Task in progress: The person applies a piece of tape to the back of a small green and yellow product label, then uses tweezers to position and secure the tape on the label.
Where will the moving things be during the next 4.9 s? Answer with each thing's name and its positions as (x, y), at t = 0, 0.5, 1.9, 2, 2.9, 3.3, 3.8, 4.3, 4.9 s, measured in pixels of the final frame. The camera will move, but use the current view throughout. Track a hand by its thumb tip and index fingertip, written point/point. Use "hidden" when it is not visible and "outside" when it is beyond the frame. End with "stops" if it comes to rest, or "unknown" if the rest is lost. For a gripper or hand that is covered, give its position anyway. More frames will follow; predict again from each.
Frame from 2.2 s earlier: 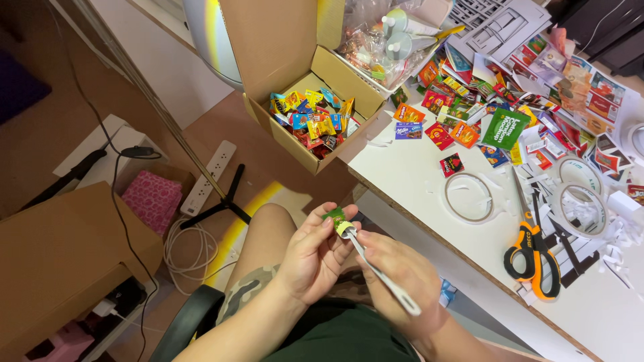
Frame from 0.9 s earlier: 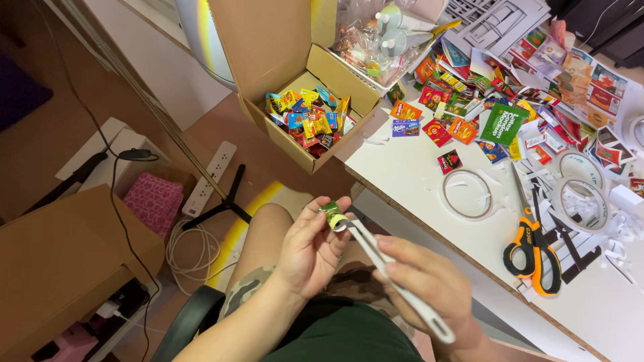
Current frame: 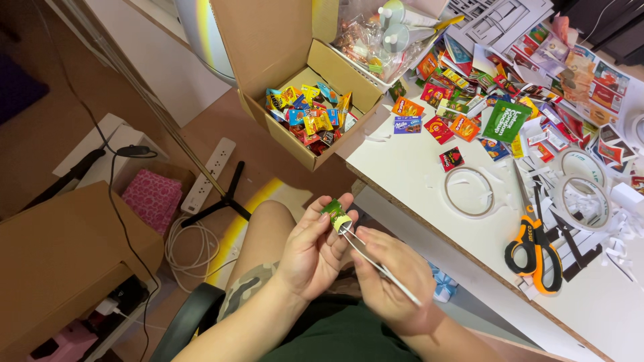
small green and yellow label packet: (337, 216) (336, 215) (338, 218) (339, 219) (344, 227) (347, 229) stops
silver metal tweezers: (380, 267) (359, 280) (377, 260) (377, 259) (437, 265) (443, 241) (399, 280) (396, 281) (387, 292)
left hand: (328, 218)/(328, 202) (327, 217)/(326, 203) (330, 211)/(336, 204) (330, 213)/(336, 204) (337, 218)/(340, 211) (334, 219)/(354, 217) (339, 223)/(358, 219) (338, 223)/(357, 217) (340, 225)/(354, 221)
right hand: (358, 252)/(366, 242) (348, 263)/(353, 259) (362, 250)/(357, 241) (363, 251)/(355, 241) (403, 276)/(412, 262) (425, 251)/(443, 233) (368, 266)/(383, 260) (362, 267)/(379, 260) (356, 269)/(374, 266)

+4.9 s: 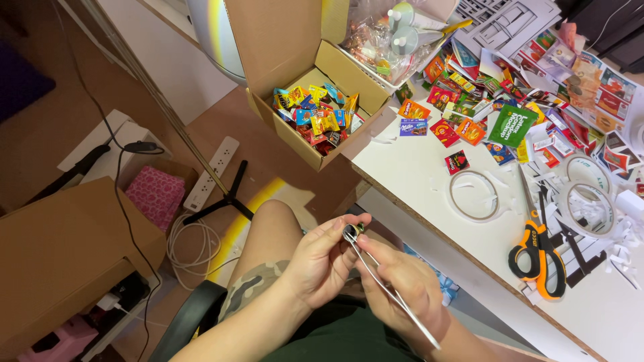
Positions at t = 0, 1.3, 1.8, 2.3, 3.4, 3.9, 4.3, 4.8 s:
small green and yellow label packet: (353, 231) (349, 229) (349, 232) (342, 222) (349, 214) (355, 217) (360, 221) (367, 233)
silver metal tweezers: (391, 293) (409, 274) (409, 266) (472, 239) (426, 167) (416, 152) stops
left hand: (344, 225)/(358, 221) (340, 224)/(344, 216) (343, 229)/(348, 219) (332, 216)/(336, 207) (346, 225)/(350, 207) (351, 229)/(353, 208) (356, 235)/(358, 215) (359, 242)/(362, 223)
right hand: (360, 268)/(379, 266) (374, 265)/(397, 258) (375, 258)/(397, 253) (433, 231)/(455, 226) (436, 170)/(435, 150) (429, 164)/(424, 154) (368, 239)/(368, 227) (376, 240)/(375, 226)

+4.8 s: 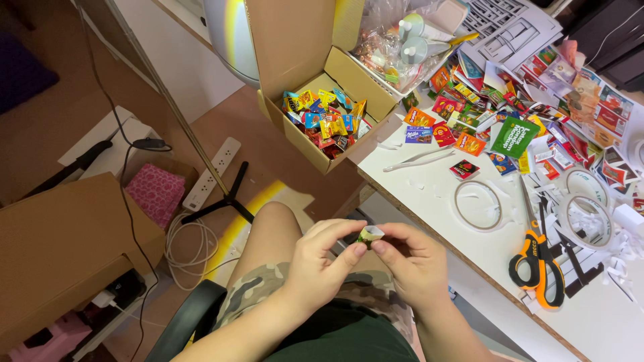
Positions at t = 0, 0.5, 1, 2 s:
small green and yellow label packet: (369, 236) (367, 240) (367, 251) (369, 263)
left hand: (362, 244)/(365, 226) (362, 243)/(367, 233) (364, 247)/(363, 247) (367, 264)/(366, 270)
right hand: (378, 244)/(378, 230) (372, 244)/(366, 236) (372, 248)/(373, 251) (378, 260)/(373, 262)

